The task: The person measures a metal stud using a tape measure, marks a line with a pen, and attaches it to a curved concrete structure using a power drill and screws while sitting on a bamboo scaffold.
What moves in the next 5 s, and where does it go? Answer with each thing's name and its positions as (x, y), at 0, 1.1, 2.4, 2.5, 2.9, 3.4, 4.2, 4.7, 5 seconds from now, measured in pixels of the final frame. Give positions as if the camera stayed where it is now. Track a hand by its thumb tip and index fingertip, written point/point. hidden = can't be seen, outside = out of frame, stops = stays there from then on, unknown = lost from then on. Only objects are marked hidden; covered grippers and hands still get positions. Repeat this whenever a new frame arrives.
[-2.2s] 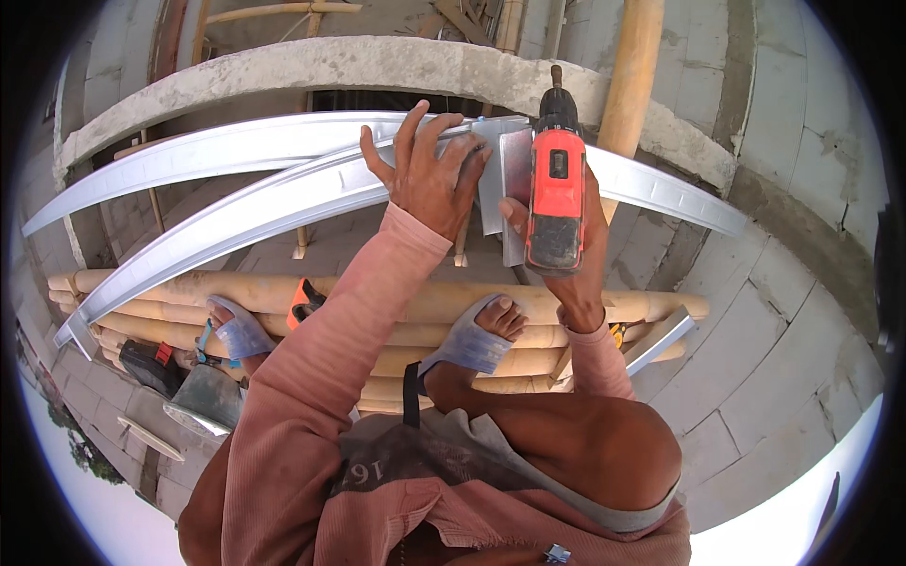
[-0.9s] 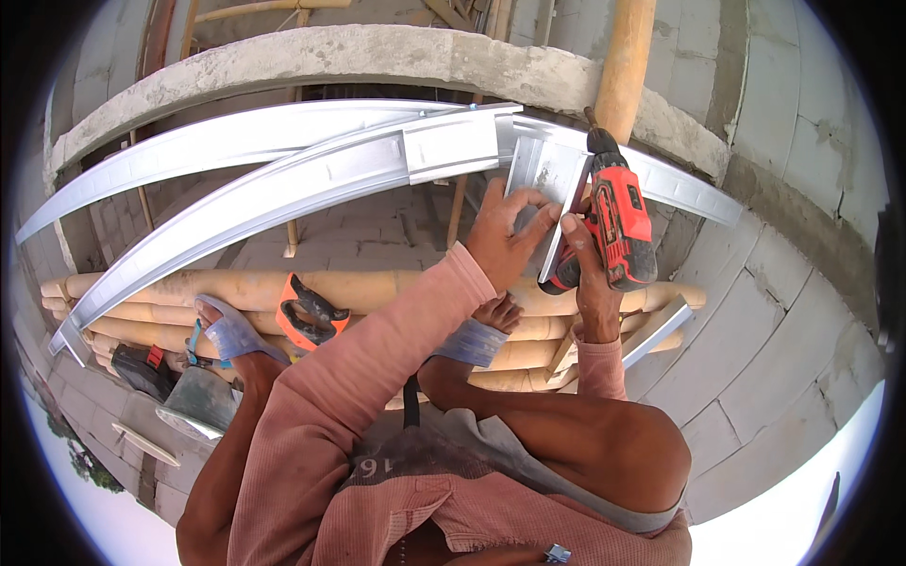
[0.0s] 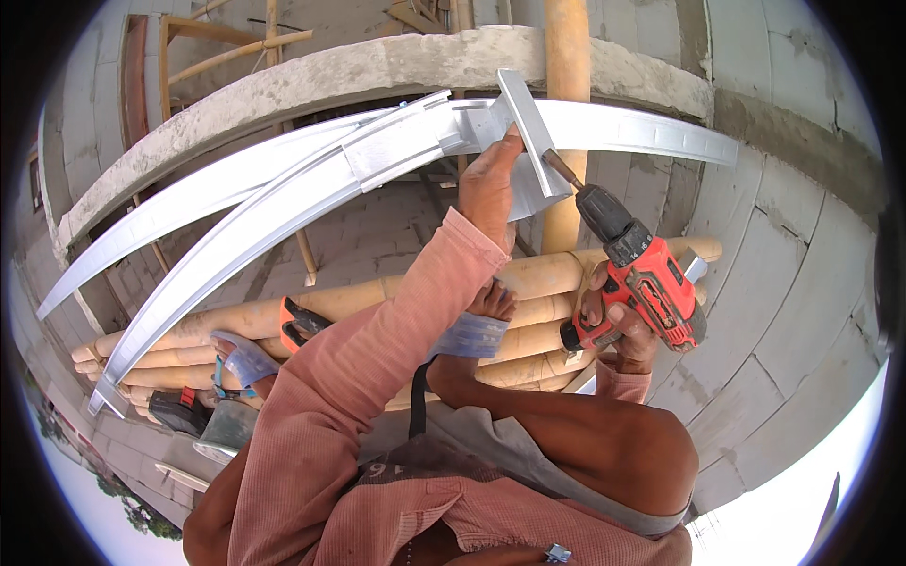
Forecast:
red and black cordless drill: (644, 279) (577, 339) (531, 351) stops
short silver metal channel piece: (521, 144) (513, 182) (539, 191) (537, 187) (527, 183) (529, 204) (535, 194) (529, 193) (515, 192)
left hand: (513, 129)/(534, 137) (507, 189)/(500, 201) (543, 196)/(528, 216) (535, 181)/(526, 209) (515, 170)/(517, 205) (520, 203)/(517, 235) (414, 196)/(394, 191) (455, 242)/(437, 237) (405, 201)/(398, 194)
right hand: (611, 309)/(608, 261) (560, 349)/(596, 318) (534, 358)/(555, 333) (533, 358)/(553, 333) (537, 366)/(558, 334) (562, 288)/(583, 242) (557, 235)/(552, 213) (549, 234)/(550, 210) (535, 235)/(535, 209)

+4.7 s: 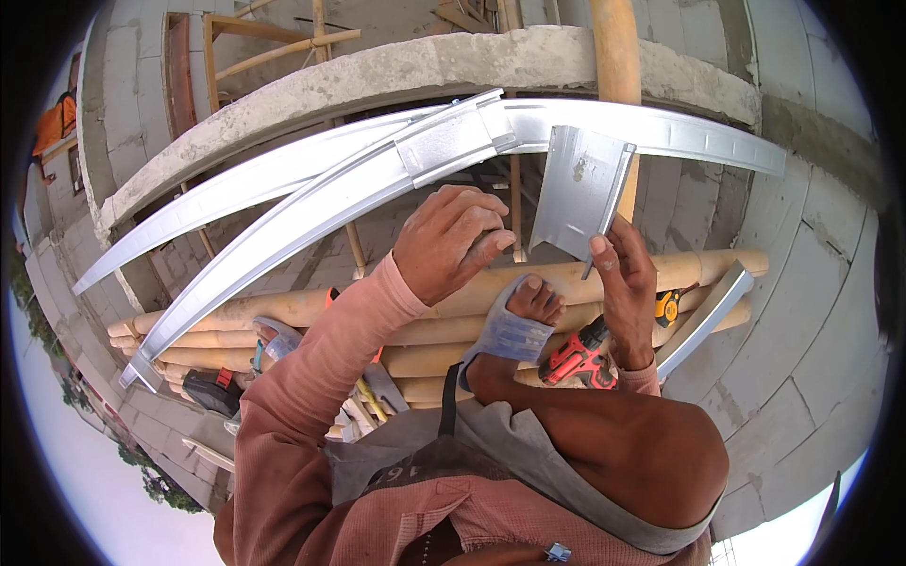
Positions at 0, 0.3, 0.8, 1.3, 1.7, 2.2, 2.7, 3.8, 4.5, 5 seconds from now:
short silver metal channel piece: (582, 195) (567, 193) (511, 165) (509, 165) (505, 172) (514, 165) (500, 168) (514, 177) (543, 173) (541, 174)
left hand: (506, 241)/(489, 236) (457, 198)/(450, 191) (441, 158)/(432, 149) (477, 154)/(468, 147) (477, 149)/(458, 147) (495, 165)/(492, 162) (469, 179)/(465, 175) (490, 166)/(485, 180) (531, 209)/(514, 174) (534, 214)/(520, 176)
right hand: (600, 238)/(602, 214) (586, 238)/(587, 212) (527, 216)/(553, 183) (522, 217)/(550, 181) (515, 228)/(542, 189) (528, 219)/(550, 184) (516, 221)/(542, 181) unknown

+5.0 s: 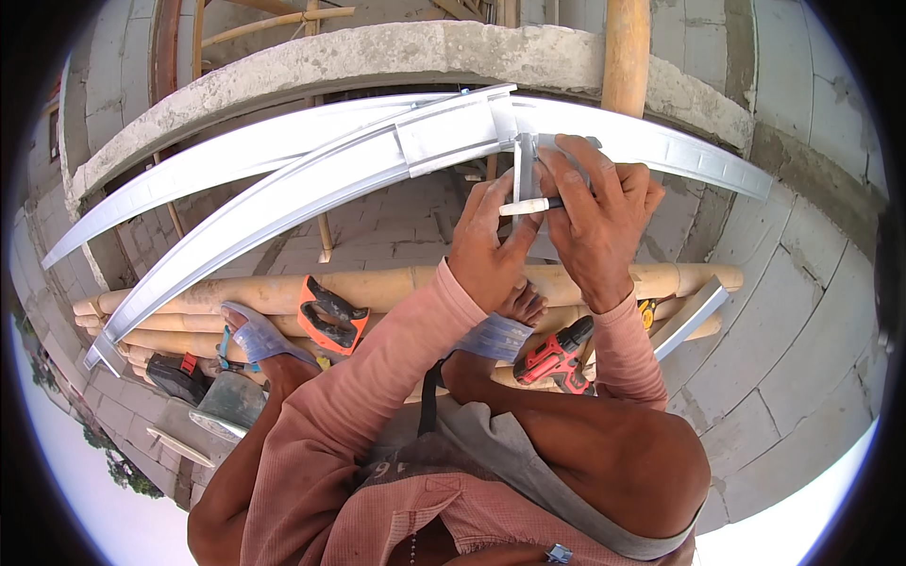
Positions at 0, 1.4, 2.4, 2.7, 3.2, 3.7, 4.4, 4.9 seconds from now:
short silver metal channel piece: (542, 177) (461, 129) (448, 151) (453, 151) (501, 152) (500, 174) (487, 169) (465, 170)
black marker pen with white cap: (538, 205) (696, 301) (658, 71) (701, 133) (536, 191) (547, 228) (542, 226) (526, 223)
small bluish metal screw: hidden (676, 258) hidden hidden hidden hidden (655, 77) (655, 77)
left hand: (530, 215)/(518, 175) (448, 139)/(408, 135) (433, 159)/(420, 155) (439, 157)/(421, 163) (475, 153)/(454, 167) (452, 133)/(444, 94) (455, 128)/(457, 99) (434, 120)/(440, 98)
right hand: (560, 195)/(547, 153) (670, 262)/(673, 254) (651, 83)/(657, 72) (665, 96)/(670, 92) (498, 217)/(510, 191) (510, 255)/(526, 221) (499, 253)/(522, 222) (479, 254)/(504, 216)

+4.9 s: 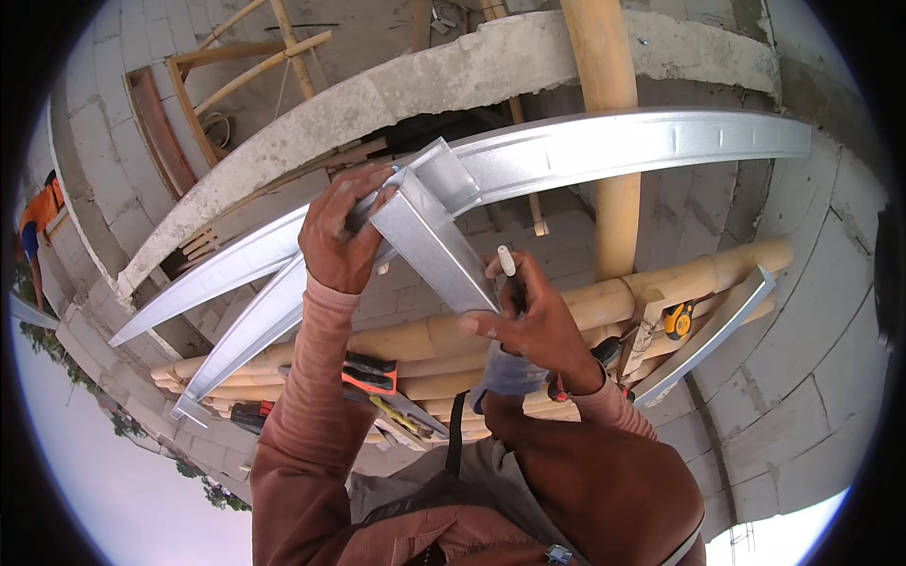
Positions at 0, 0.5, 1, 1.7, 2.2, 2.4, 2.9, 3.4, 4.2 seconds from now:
short silver metal channel piece: (433, 243) (434, 243) (437, 239) (430, 239) (435, 239) (459, 231) (472, 211) (472, 203) (470, 201)
black marker pen with white cap: (512, 279) (521, 273) (520, 270) (518, 275) (520, 271) (547, 269) (451, 358) (422, 282) (416, 266)
left hand: (388, 198)/(386, 173) (387, 185)/(383, 172) (389, 182)/(394, 168) (370, 189)/(386, 171) (386, 182)/(391, 167) (405, 179)/(408, 161) (418, 168)/(415, 157) stops
right hand: (464, 326)/(490, 273) (471, 316)/(498, 270) (471, 308)/(498, 265) (463, 313)/(493, 270) (469, 312)/(497, 269) (523, 297)/(529, 259) (433, 343)/(434, 330) (430, 279)/(393, 267) (414, 268)/(396, 246)

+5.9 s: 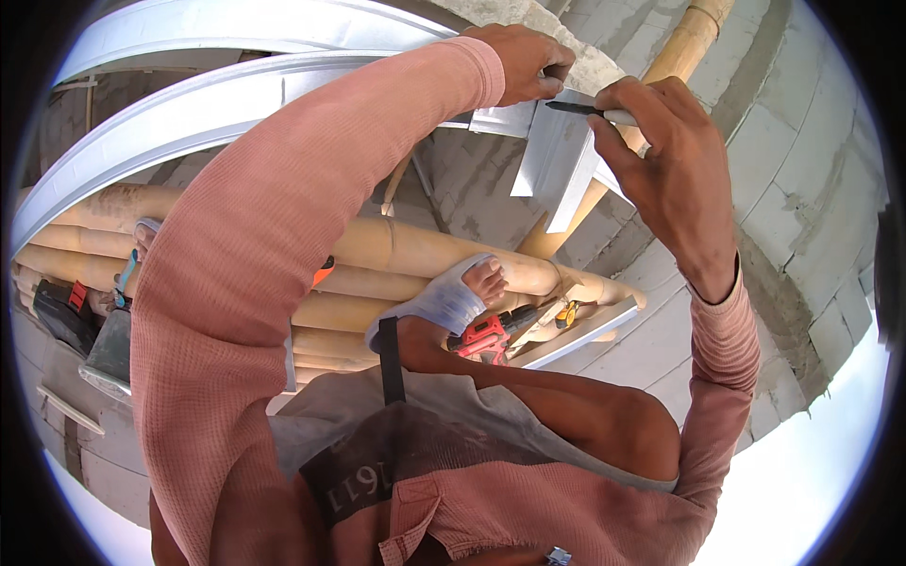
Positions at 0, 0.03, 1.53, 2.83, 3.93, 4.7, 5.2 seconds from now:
short silver metal channel piece: (558, 158) (557, 159) (558, 159) (683, 212) (600, 192) (588, 178) (579, 171)
black marker pen with white cap: (592, 112) (590, 113) (579, 108) (660, 260) (617, 369) (643, 534) hidden
left hand: (553, 87)/(541, 78) (553, 87)/(541, 79) (553, 86)/(541, 77) (507, 74)/(515, 66) (489, 30)/(497, 20) (514, 56)/(510, 44) (516, 48)/(509, 35)
right hand: (604, 128)/(609, 104) (604, 128)/(609, 105) (586, 117)/(593, 98) (639, 272)/(648, 248) (606, 382)/(622, 368) outside unknown

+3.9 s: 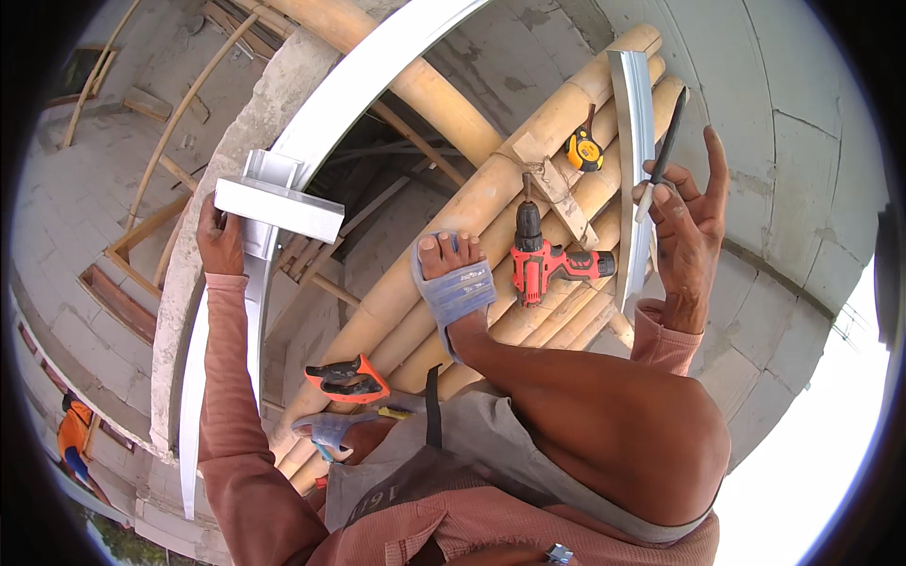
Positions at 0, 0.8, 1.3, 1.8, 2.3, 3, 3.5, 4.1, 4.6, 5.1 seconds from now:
red and black cordless drill: (534, 260) (534, 260) (534, 260) (534, 260) (534, 260) (534, 260) (534, 260) (544, 277) (552, 272) (528, 277)
short silver metal channel piece: (279, 211) (268, 222) (274, 217) (252, 234) (630, 145) (599, 207) (588, 209) stops
black marker pen with white cap: (661, 156) (747, 527) hidden hidden hidden hidden hidden hidden hidden hidden
small bluish metal screw: hidden hidden hidden hidden hidden hidden outside (361, 226) (371, 203) (363, 228)
left hand: (230, 202)/(227, 188) (246, 186)/(244, 179) (240, 185)/(238, 179) (238, 184)/(239, 182) (233, 187)/(234, 173) (202, 325)/(243, 312) outside (326, 235)/(336, 224) (351, 207)/(362, 201) (347, 226)/(366, 222)

